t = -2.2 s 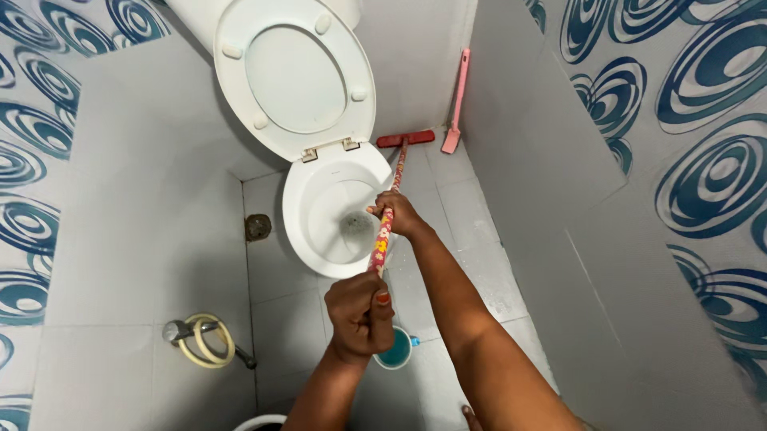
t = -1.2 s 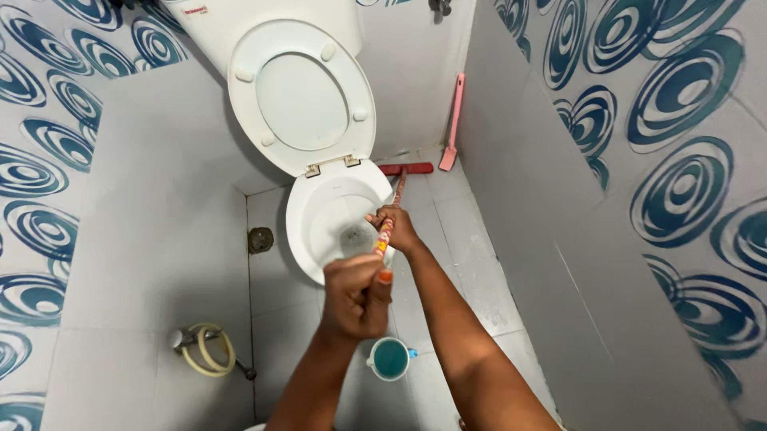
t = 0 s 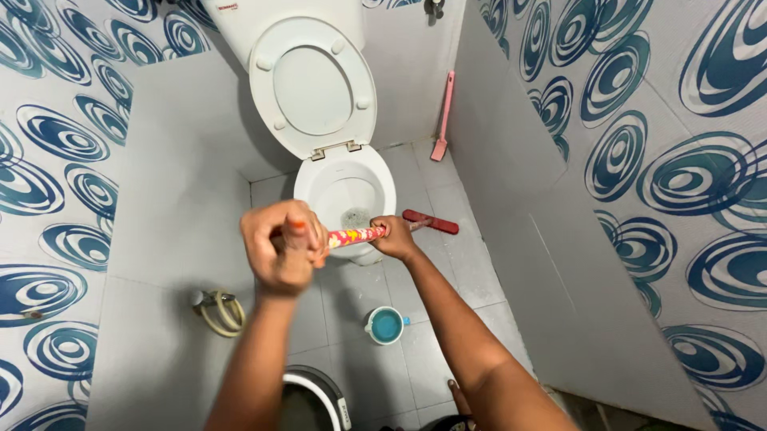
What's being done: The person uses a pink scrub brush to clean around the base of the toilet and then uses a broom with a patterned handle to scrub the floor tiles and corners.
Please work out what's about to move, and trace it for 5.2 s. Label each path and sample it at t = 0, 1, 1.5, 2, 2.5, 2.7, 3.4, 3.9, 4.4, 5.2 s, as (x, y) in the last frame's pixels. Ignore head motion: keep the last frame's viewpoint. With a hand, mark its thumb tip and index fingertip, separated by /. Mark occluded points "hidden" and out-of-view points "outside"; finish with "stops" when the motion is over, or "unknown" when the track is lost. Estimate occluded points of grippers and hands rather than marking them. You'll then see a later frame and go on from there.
red scrub broom with floral patterned handle: (376, 232) (398, 231) (404, 231) (410, 224) (408, 222) (409, 222) (408, 215) (410, 222) (407, 216) (413, 221)
left hand: (306, 216)/(309, 251) (362, 246)/(358, 277) (366, 253)/(360, 282) (378, 236)/(370, 268) (374, 235)/(372, 267) (368, 218)/(363, 255) (378, 226)/(375, 259) (373, 214)/(365, 250) (376, 234)/(372, 266) (378, 238)/(375, 270)
right hand: (365, 236)/(382, 237) (379, 231)/(397, 234) (382, 226)/(401, 234) (388, 218)/(405, 229) (387, 216)/(404, 226) (387, 214)/(406, 227) (386, 210)/(400, 218) (388, 215)/(405, 228) (384, 210)/(401, 219) (390, 216)/(406, 225)

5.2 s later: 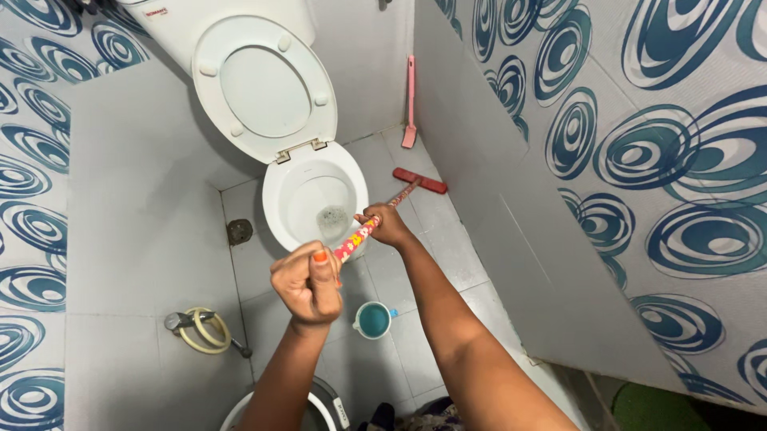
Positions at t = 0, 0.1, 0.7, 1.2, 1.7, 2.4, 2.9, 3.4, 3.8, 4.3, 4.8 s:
red scrub broom with floral patterned handle: (373, 223) (373, 222) (377, 226) (375, 224) (369, 235) (369, 263) (363, 267) (367, 268) (372, 275) (358, 287) (337, 322)
left hand: (321, 250)/(328, 281) (331, 255)/(336, 285) (338, 252)/(339, 282) (352, 266)/(355, 285) (324, 245)/(327, 274) (319, 294)/(322, 320) (297, 294)/(311, 322) (279, 305)/(303, 334) (279, 328)/(308, 355) (256, 345)/(289, 370) (263, 367)/(280, 394)
right hand: (356, 218)/(373, 225) (356, 220)/(375, 223) (359, 221)/(377, 228) (358, 221)/(374, 224) (354, 227)/(372, 234) (358, 246)/(377, 249) (365, 252)/(371, 251) (362, 258)/(373, 253) (365, 263)/(374, 256) (355, 277)/(361, 265) (325, 300)/(351, 300)

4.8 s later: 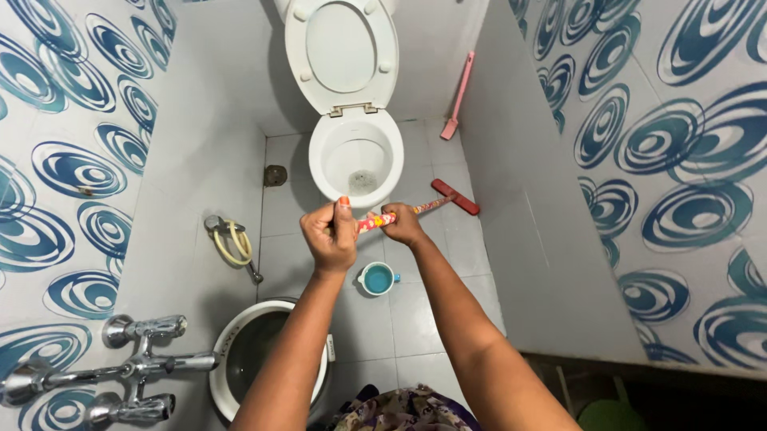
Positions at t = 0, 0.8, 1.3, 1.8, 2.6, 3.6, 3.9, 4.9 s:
red scrub broom with floral patterned handle: (387, 219) (373, 240) (356, 246) (351, 233) (349, 227) (389, 216) (399, 212) (412, 216)
left hand: (345, 199)/(346, 232) (326, 244)/(327, 270) (314, 252)/(293, 265) (306, 256)/(306, 279) (318, 263)/(307, 266) (387, 223)/(367, 240) (399, 222)/(385, 238) (410, 231)/(388, 247)
right hand: (371, 216)/(391, 224) (360, 236)/(384, 241) (346, 248)/(361, 250) (341, 239)/(365, 235) (348, 236)/(365, 230) (375, 227)/(394, 223) (384, 221)/(401, 219) (394, 222)/(414, 221)

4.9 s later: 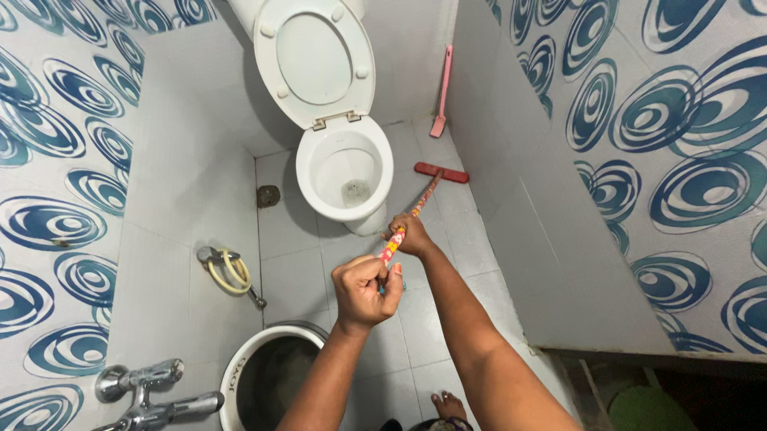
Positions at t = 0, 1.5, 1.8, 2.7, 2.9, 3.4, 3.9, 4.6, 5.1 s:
red scrub broom with floral patterned handle: (398, 235) (404, 238) (390, 233) (394, 222) (384, 224) (400, 223) (380, 230) (391, 223) (357, 236)
left hand: (393, 263)/(374, 283) (393, 280)/(380, 295) (352, 249)/(348, 272) (367, 243)/(362, 265) (328, 231)/(333, 257) (375, 249)/(362, 273) (346, 241)/(334, 265) (377, 254)/(363, 275) (290, 238)/(307, 273)
right hand: (383, 238)/(403, 234) (387, 242)/(405, 237) (369, 234)/(394, 237) (376, 223)/(398, 222) (365, 227)/(387, 230) (379, 229)/(403, 226) (361, 236)/(386, 235) (373, 230)/(396, 225) (341, 242)/(368, 242)

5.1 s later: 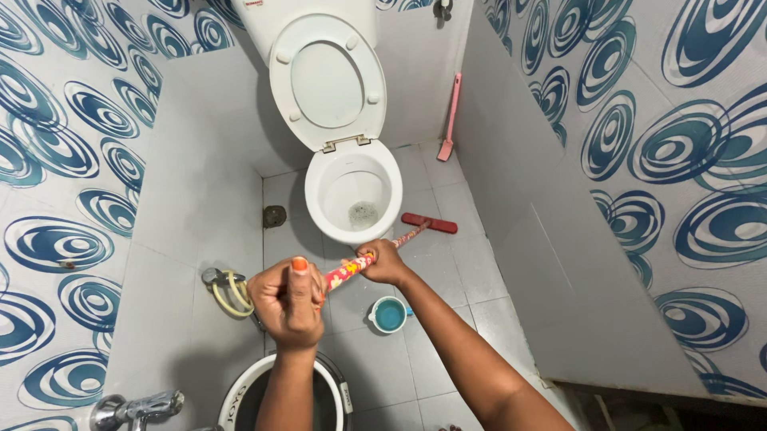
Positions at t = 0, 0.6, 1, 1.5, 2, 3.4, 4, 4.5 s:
red scrub broom with floral patterned handle: (364, 260) (391, 243) (372, 252) (381, 242) (367, 252) (378, 218) (384, 224) (368, 239)
left hand: (300, 264)/(315, 299) (374, 275)/(364, 300) (337, 289)/(337, 291) (360, 290)/(355, 307) (326, 278)/(330, 304) (323, 189)/(327, 227) (339, 205)/(335, 241) (275, 202)/(283, 249)
right hand: (346, 264)/(374, 265) (371, 249)/(394, 245) (351, 263)/(374, 260) (365, 255)/(385, 246) (358, 264)/(370, 259) (369, 225)/(374, 225) (366, 226)/(383, 232) (355, 244)/(367, 246)

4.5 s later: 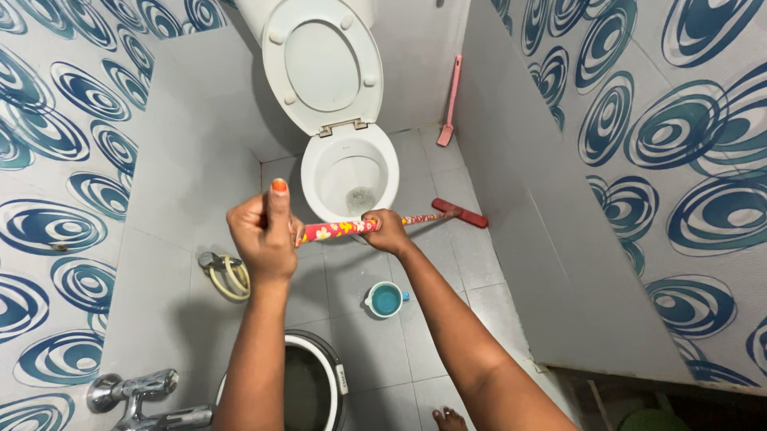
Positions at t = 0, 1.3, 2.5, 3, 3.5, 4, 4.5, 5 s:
red scrub broom with floral patterned handle: (369, 225) (257, 311) (194, 348) (155, 369) (180, 351) (152, 376) (164, 331) (188, 318)
left hand: (275, 185)/(282, 233) (36, 318)/(83, 356) outside outside outside outside (14, 417)/outside (86, 392)/(109, 414)
right hand: (356, 230)/(368, 233) (266, 304)/(275, 299) (221, 340)/(234, 329) (201, 357)/(206, 348) (222, 339)/(225, 329) (204, 362)/(204, 354) (209, 327)/(215, 313) (217, 317)/(232, 301)

